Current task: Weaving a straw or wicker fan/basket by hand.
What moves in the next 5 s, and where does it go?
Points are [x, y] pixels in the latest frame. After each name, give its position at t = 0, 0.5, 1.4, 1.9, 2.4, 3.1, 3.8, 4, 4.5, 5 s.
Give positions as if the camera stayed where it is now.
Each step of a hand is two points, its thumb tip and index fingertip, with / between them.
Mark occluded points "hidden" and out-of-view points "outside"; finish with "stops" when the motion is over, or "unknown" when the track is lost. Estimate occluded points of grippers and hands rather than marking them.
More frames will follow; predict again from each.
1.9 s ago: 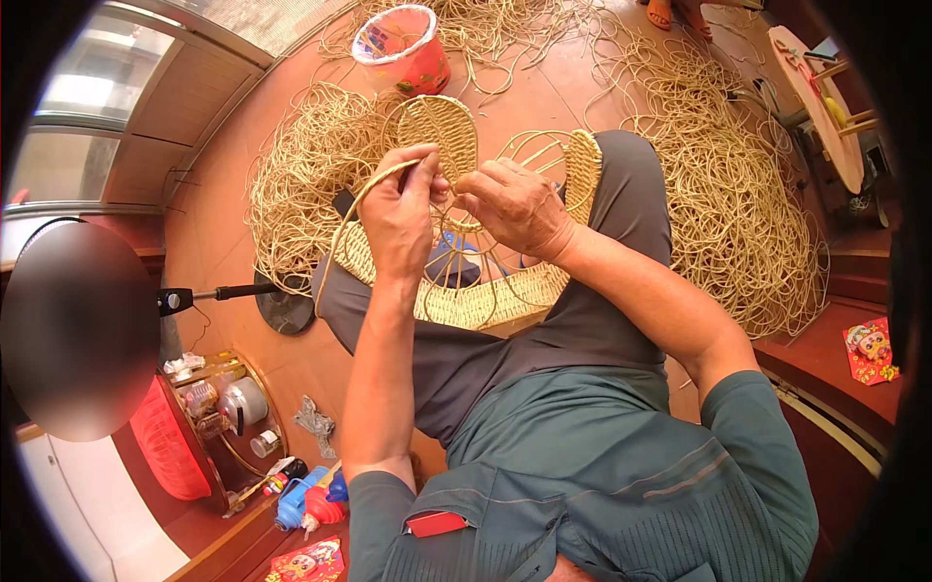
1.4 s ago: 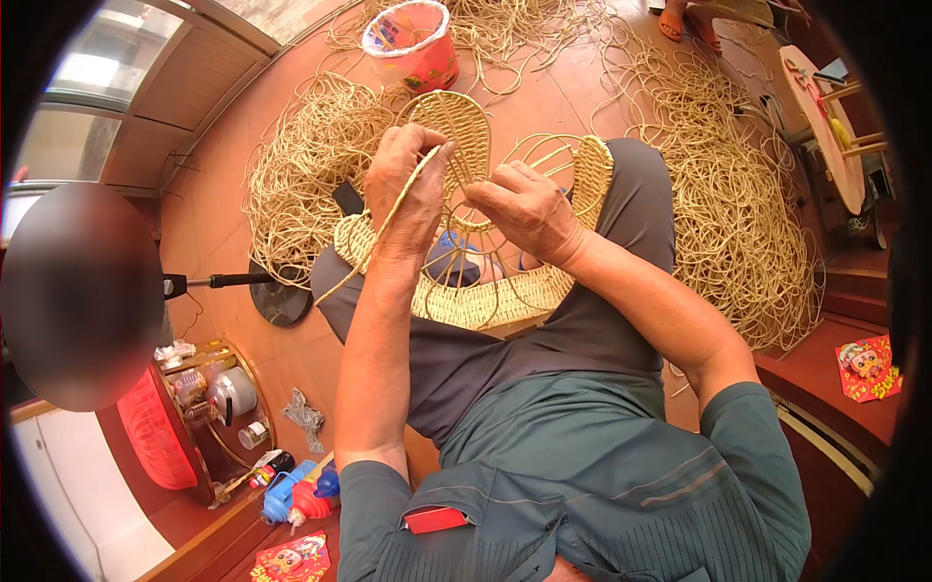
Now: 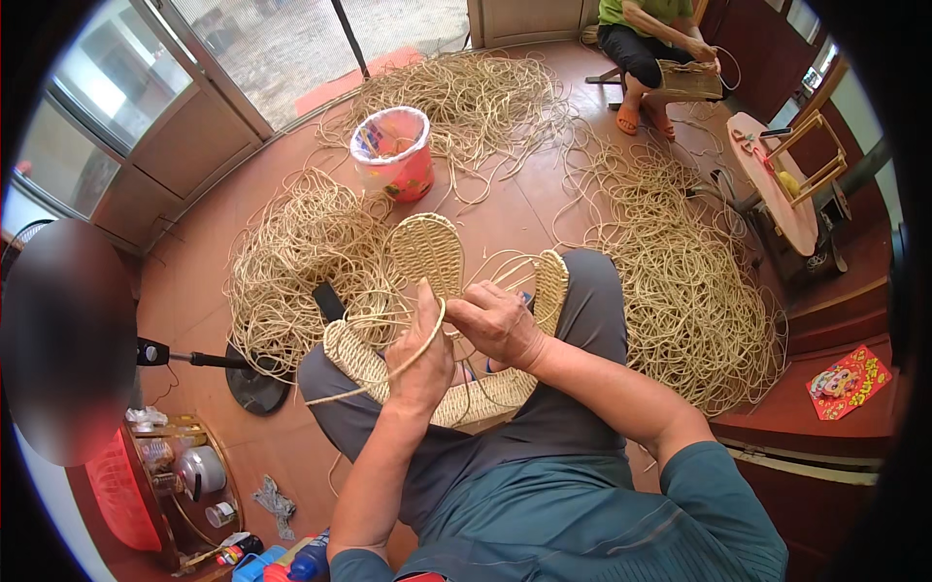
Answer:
long straw weaving cord: [405, 365] [406, 365] [416, 375] [377, 341] [383, 405] [372, 433] [297, 433] [291, 423] [409, 376] [418, 378]
left hand: [435, 325]/[422, 280] [439, 319]/[439, 281] [435, 329]/[441, 305] [446, 337]/[441, 321] [337, 469]/[324, 446] [230, 475]/[227, 468] [207, 512]/[203, 509] [176, 527]/[173, 527] [405, 391]/[394, 366] [417, 398]/[411, 390]
right hand: [455, 318]/[452, 311] [455, 315]/[450, 304] [455, 315]/[453, 304] [454, 314]/[453, 302] [439, 319]/[447, 301] [431, 310]/[440, 298] [437, 308]/[432, 300] [442, 314]/[434, 304] [452, 313]/[435, 306] [440, 312]/[440, 308]

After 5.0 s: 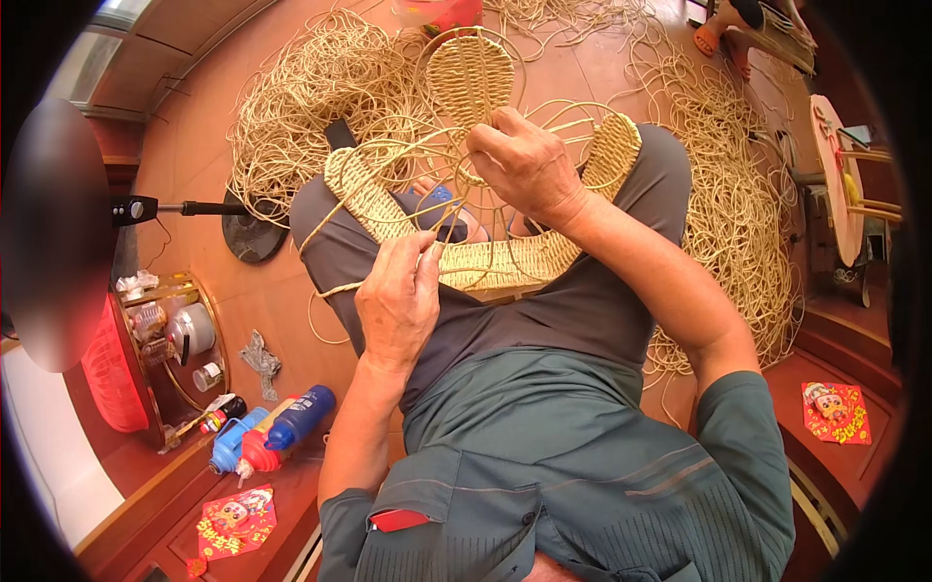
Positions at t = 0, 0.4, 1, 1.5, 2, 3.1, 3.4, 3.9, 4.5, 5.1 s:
long straw weaving cord: [440, 224] [386, 291] [404, 294] [353, 286] [365, 311] [289, 281] [431, 230] [455, 201] [460, 172] [409, 262]
left hand: [434, 248]/[429, 238] [469, 216]/[462, 183] [485, 204]/[477, 223] [312, 374]/[300, 387] [220, 357]/[209, 345] [176, 392]/[161, 383] [401, 263]/[399, 245] [472, 227]/[470, 205] [493, 192]/[482, 185] [385, 325]/[373, 340]
right hand: [481, 152]/[482, 146] [480, 153]/[478, 140] [496, 165]/[471, 139] [477, 160]/[482, 143] [474, 163]/[474, 149] [459, 153]/[464, 140] [472, 154]/[470, 142] [480, 153]/[476, 146] [496, 158]/[472, 132] [476, 161]/[480, 148]

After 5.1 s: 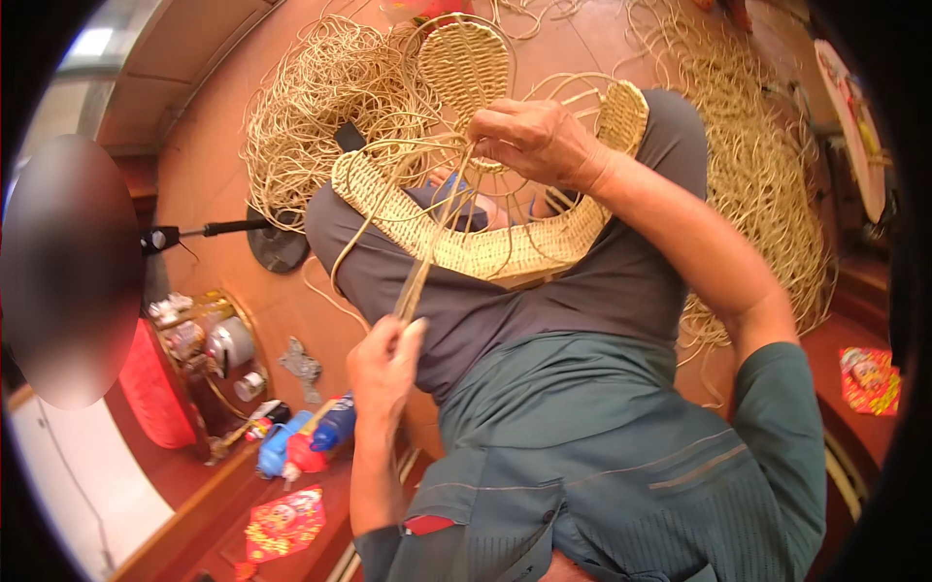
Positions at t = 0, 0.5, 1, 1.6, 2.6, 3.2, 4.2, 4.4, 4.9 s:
long straw weaving cord: [428, 259] [340, 294] [441, 219] [306, 287] [442, 114] [435, 102] [413, 51] [418, 67] [417, 19]
left hand: [412, 324]/[401, 339] [264, 455]/[258, 455] [439, 251]/[430, 239] [214, 444]/[214, 452] [418, 100]/[413, 101] [414, 34]/[413, 41] [417, 44]/[424, 47] [411, 74]/[428, 67] [426, 46]/[409, 53]
right hand: [479, 150]/[480, 136] [467, 153]/[468, 140] [465, 147]/[471, 138] [467, 149]/[476, 139] [476, 150]/[484, 129] [477, 150]/[490, 132] [448, 43]/[437, 35] stops

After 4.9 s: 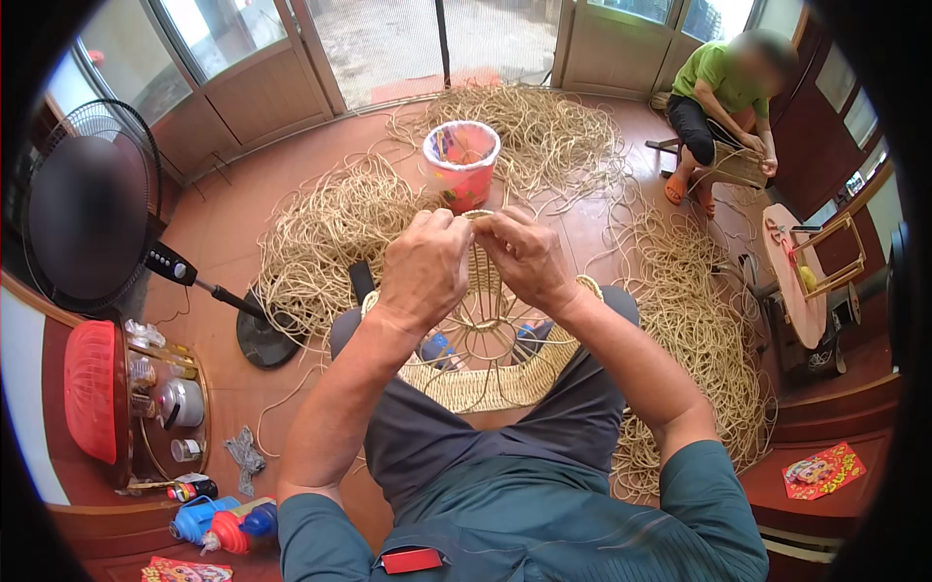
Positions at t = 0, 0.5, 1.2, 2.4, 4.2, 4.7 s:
long straw weaving cord: [472, 215] [388, 208] [364, 410] [452, 262] [343, 423] [447, 352]
left hand: [472, 237]/[460, 238] [295, 194]/[309, 209] [151, 368]/[153, 365] [465, 270]/[454, 261] [191, 485]/[181, 479] [405, 374]/[410, 372]
right hand: [484, 234]/[479, 227] [472, 227]/[482, 225] [464, 227]/[455, 223] [456, 224]/[462, 227] [453, 222]/[449, 222] [466, 219]/[464, 219]

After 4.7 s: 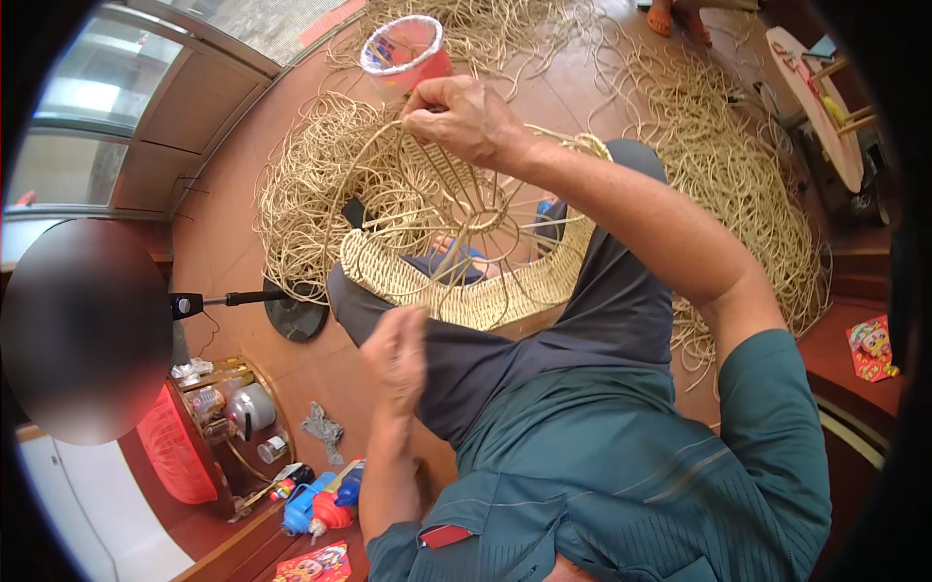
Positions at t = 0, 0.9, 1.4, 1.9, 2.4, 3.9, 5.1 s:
long straw weaving cord: [451, 269] [392, 150] [385, 138] [354, 159] [410, 117] [411, 180] [363, 287]
left hand: [413, 310]/[420, 305] [384, 150]/[378, 138] [414, 168]/[397, 183] [291, 160]/[288, 150] [401, 111]/[408, 117] [453, 232]/[448, 237] [280, 356]/[300, 373]
right hand: [410, 119]/[413, 119] [418, 120]/[424, 122] [415, 121]/[422, 122] [417, 120]/[424, 125] [423, 123]/[434, 122] [479, 235]/[473, 251] [466, 202]/[468, 193]

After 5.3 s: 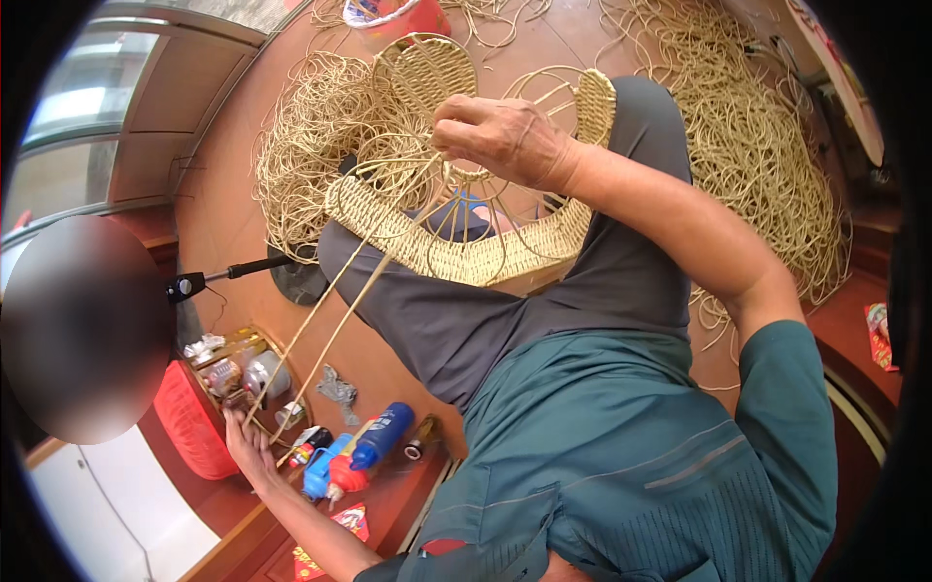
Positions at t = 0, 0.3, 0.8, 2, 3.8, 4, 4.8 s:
long straw weaving cord: [320, 303] [305, 323] [403, 209] [347, 140] [349, 310] [397, 321] [380, 387]
left hand: [224, 411]/[239, 418] [205, 502]/[213, 507] [450, 299]/[452, 294] [393, 146]/[398, 156] [295, 489]/[291, 492] [295, 438]/[284, 435] [279, 393]/[272, 390]
right hand: [452, 151]/[449, 140] [449, 153]/[450, 143] [446, 151]/[442, 146] [476, 155]/[447, 154] [448, 162]/[450, 138] [456, 156]/[460, 140] [469, 150]/[458, 148]

